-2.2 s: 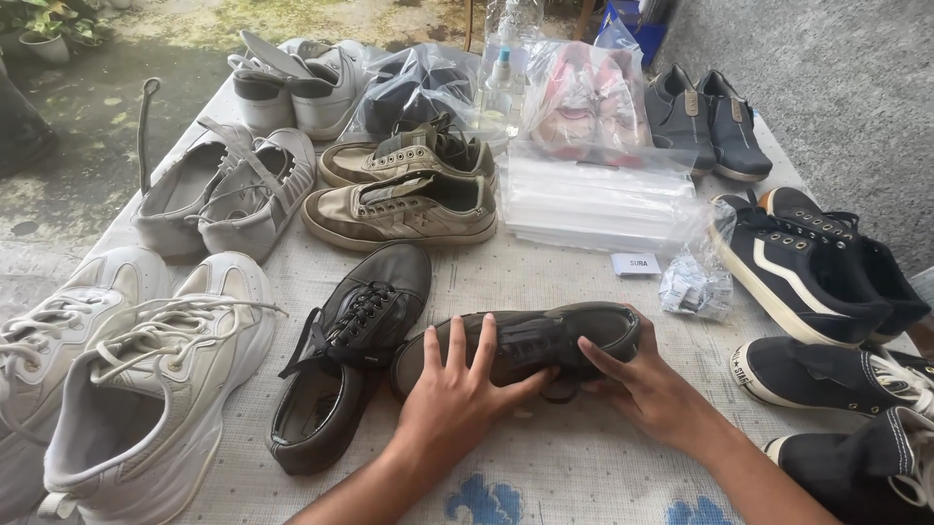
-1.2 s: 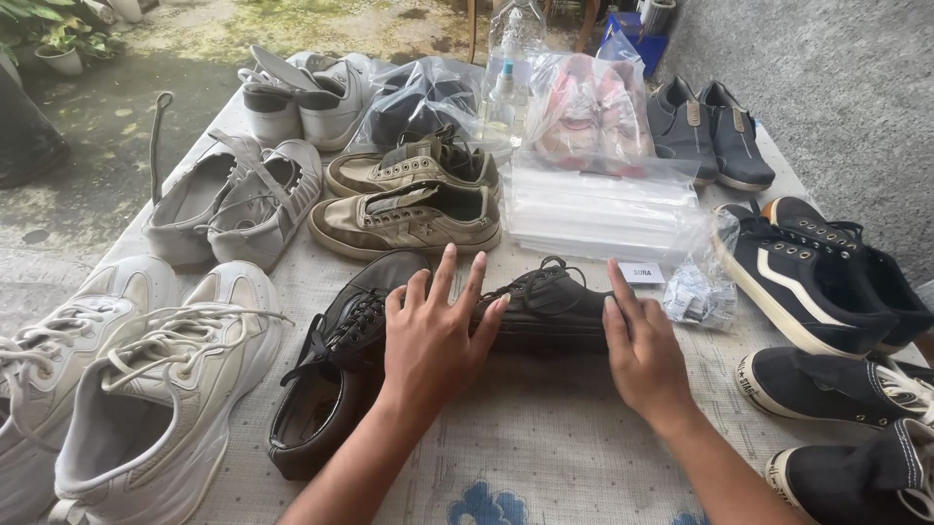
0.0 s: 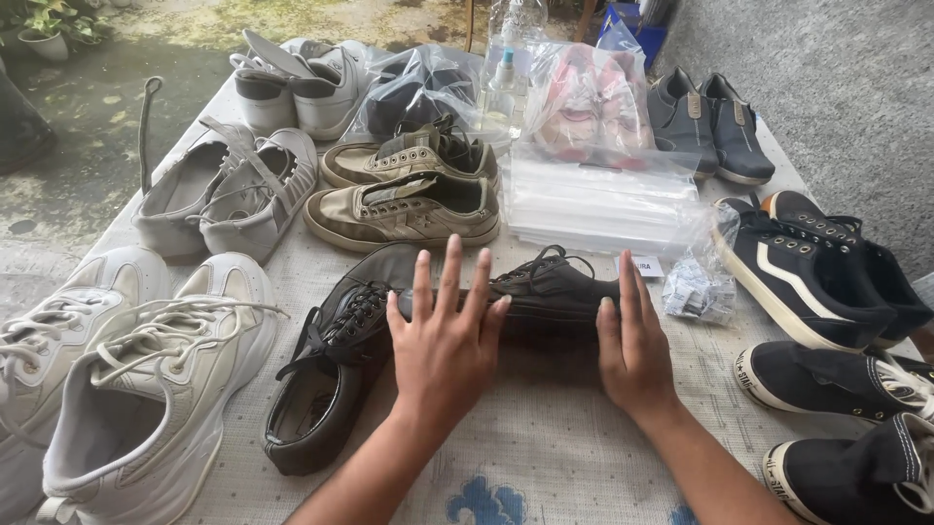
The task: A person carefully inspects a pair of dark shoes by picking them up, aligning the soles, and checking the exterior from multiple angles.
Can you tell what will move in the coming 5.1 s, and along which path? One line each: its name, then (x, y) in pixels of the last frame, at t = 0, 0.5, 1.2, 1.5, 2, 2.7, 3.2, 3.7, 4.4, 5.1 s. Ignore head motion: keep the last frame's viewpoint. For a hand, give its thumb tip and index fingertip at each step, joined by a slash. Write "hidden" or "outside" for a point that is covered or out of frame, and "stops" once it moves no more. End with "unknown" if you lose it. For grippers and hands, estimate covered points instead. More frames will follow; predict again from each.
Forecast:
dark lace-up sneaker: (528, 303) (531, 313) (529, 352) (525, 355) (493, 353) (486, 343) stops
dark lace-up sneaker: (339, 354) (339, 354) (339, 354) (339, 354) (339, 354) (339, 354) (339, 354) (300, 376) (424, 336) (618, 370)
left hand: (509, 307)/(489, 254) (505, 335)/(458, 265) (563, 389)/(498, 299) (539, 345)/(495, 281) (511, 330)/(471, 270) (438, 328)/(405, 240) (308, 304)/(327, 272) (323, 325)/(337, 295) (479, 355)/(444, 274) (691, 367)/(616, 324)
right hand: (607, 307)/(624, 256) (588, 319)/(644, 261) (570, 329)/(608, 256) (542, 348)/(590, 281) (508, 329)/(531, 270) (490, 393)/(518, 298) (302, 325)/(359, 260) (327, 314)/(373, 264) (473, 323)/(528, 226) (667, 339)/(676, 291)

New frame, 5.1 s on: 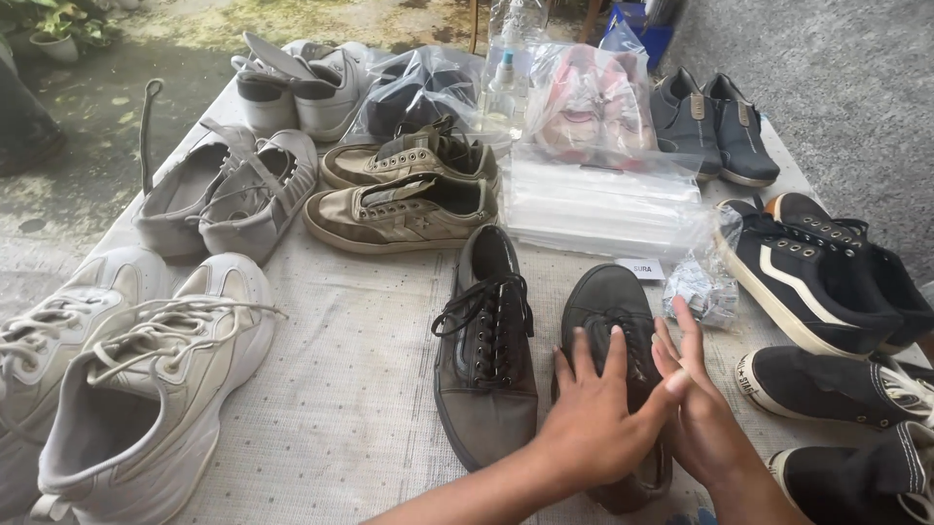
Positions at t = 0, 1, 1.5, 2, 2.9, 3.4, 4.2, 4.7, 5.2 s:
dark lace-up sneaker: (486, 350) (456, 367) (436, 351) stops
dark lace-up sneaker: (613, 376) (602, 390) (602, 390) (600, 382) (613, 372) (602, 330) (541, 357) (536, 346) (536, 346)
left hand: (684, 376)/(612, 330) (478, 300)/(457, 258) (615, 371)/(563, 295) (666, 329)/(596, 282) (582, 464)/(551, 333) (571, 291)/(540, 209) (555, 287)/(507, 259) (553, 289)/(551, 266) (539, 281)/(534, 230)
right hand: (664, 346)/(675, 297) (451, 276)/(482, 235) (630, 257)/(577, 252) (657, 299)/(625, 279) (605, 467)/(574, 327) (577, 331)/(625, 233) (562, 304)/(563, 279) (564, 280)/(538, 282) (547, 277)/(560, 275)

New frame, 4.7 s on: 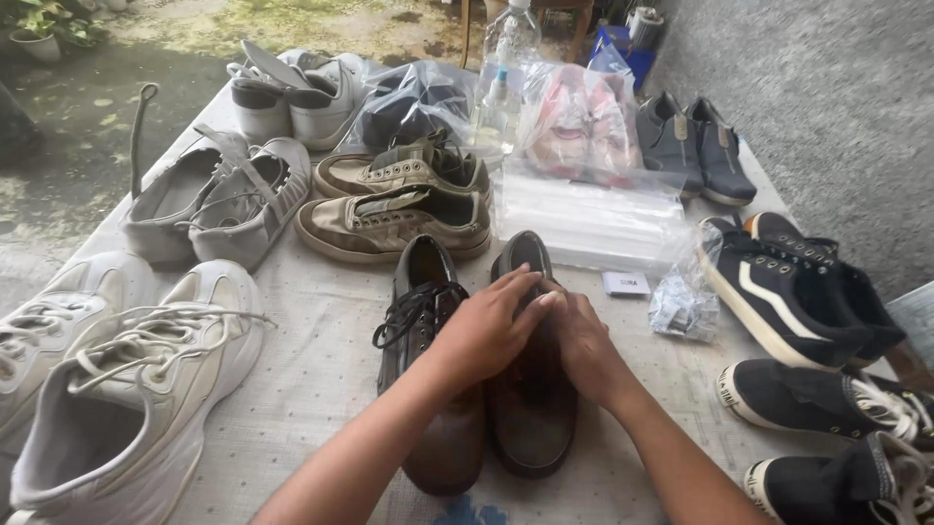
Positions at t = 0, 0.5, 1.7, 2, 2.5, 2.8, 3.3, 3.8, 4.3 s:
dark lace-up sneaker: (530, 354) (529, 354) (519, 348) (517, 344) (515, 345) (523, 329) (513, 332) (516, 342) (517, 344)
left hand: (546, 298)/(543, 276) (532, 290)/(528, 241) (518, 351)/(495, 308) (494, 337)/(493, 311) (515, 407)/(490, 341) (534, 388)/(493, 320) (488, 363)/(477, 321) (516, 338)/(508, 300) (523, 287)/(525, 272)
right hand: (557, 289)/(530, 292) (540, 287)/(552, 285) (551, 352)/(545, 320) (548, 361)/(539, 324) (527, 401)/(538, 338) (540, 391)/(557, 321) (538, 379)/(550, 313) (536, 334)/(536, 301) (537, 269)/(523, 286)

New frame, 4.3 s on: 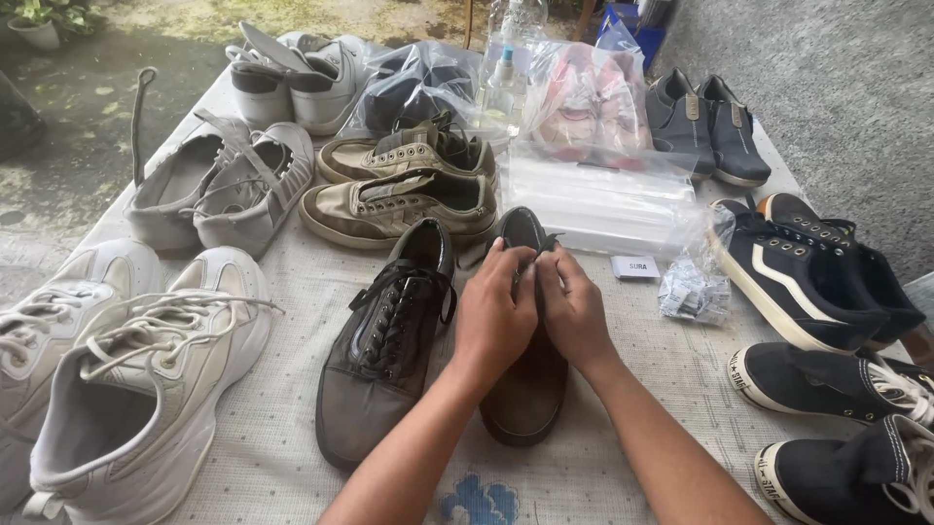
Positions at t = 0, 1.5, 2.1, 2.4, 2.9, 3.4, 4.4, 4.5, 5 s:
dark lace-up sneaker: (525, 328) (524, 322) (565, 363) (555, 361) (573, 364) (571, 359) (563, 389) (557, 394) (532, 348)
left hand: (532, 270)/(534, 255) (570, 327)/(548, 285) (586, 354)/(606, 350) (640, 401)/(631, 348) (545, 360)/(542, 308) (551, 350)/(542, 294) (598, 428)/(586, 330) (595, 417)/(597, 332) (551, 309)/(502, 277)
right hand: (545, 252)/(531, 269) (614, 272)/(577, 261) (626, 294)/(631, 255) (644, 313)/(651, 300) (543, 395)/(544, 334) (574, 397)/(570, 333) (617, 404)/(696, 355) (615, 385)/(694, 339) (557, 270)/(569, 249)

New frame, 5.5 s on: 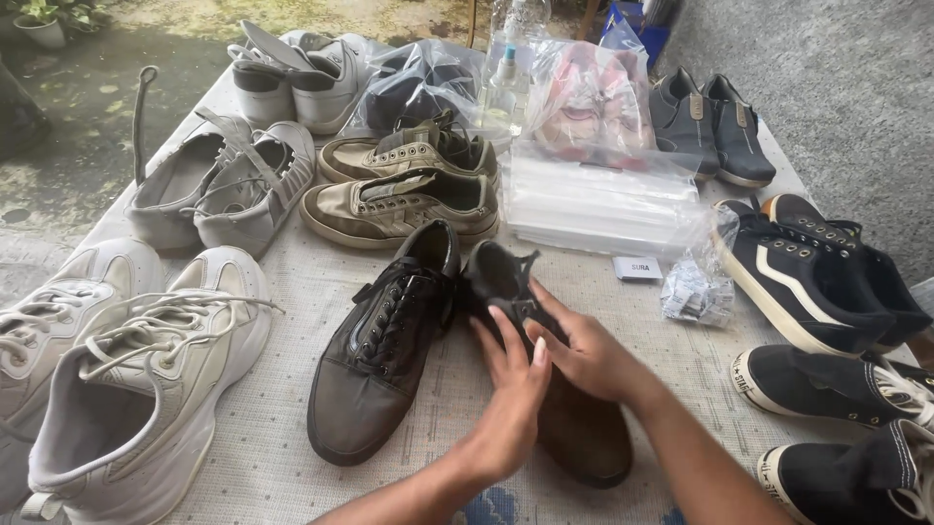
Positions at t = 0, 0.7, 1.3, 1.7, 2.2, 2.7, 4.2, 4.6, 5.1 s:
dark lace-up sneaker: (546, 362) (554, 343) (568, 328) (573, 327) (577, 328) (577, 326) (577, 333) (572, 334) (579, 350)
left hand: (539, 348)/(490, 311) (527, 334)/(504, 295) (523, 312)/(522, 270) (508, 306)/(510, 264) (600, 380)/(616, 331) (570, 355)/(585, 304) (565, 349)/(568, 297) (555, 341)/(558, 289) (537, 348)/(513, 281)
right hand: (529, 328)/(529, 279) (606, 419)/(571, 301) (642, 327)/(646, 291) (676, 315)/(649, 300) (621, 320)/(641, 297) (604, 327)/(610, 297) (603, 344)/(598, 305) (640, 336)/(631, 320) (669, 331)/(650, 357)

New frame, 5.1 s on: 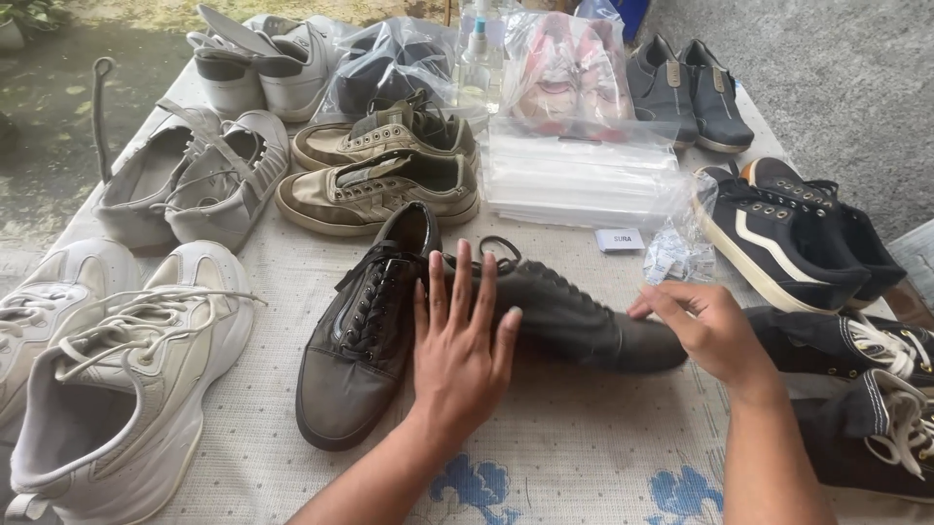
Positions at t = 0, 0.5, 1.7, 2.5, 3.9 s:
dark lace-up sneaker: (558, 316) (543, 341) (493, 351) (503, 338) (494, 345)
left hand: (515, 316)/(488, 252) (583, 366)/(482, 288) (497, 224)/(495, 212) (530, 332)/(474, 251) (471, 293)/(454, 245)
right hand: (646, 292)/(630, 319) (557, 315)/(536, 284) (537, 225)/(501, 208) (525, 306)/(541, 245) (550, 284)/(554, 240)

